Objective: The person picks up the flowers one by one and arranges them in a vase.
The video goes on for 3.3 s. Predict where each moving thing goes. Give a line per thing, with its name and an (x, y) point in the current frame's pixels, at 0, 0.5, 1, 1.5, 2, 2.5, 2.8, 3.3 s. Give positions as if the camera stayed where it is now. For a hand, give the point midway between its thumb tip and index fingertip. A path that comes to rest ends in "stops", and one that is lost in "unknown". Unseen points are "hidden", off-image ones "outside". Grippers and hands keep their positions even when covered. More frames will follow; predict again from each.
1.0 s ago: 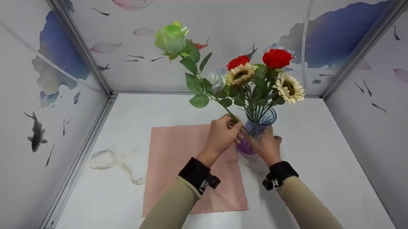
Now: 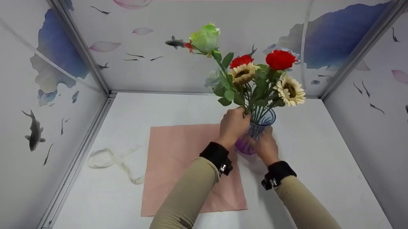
green rose with leafy stem: (218, 61) (230, 55) (243, 64) (230, 82) (227, 84) (225, 85) (227, 89) (231, 88)

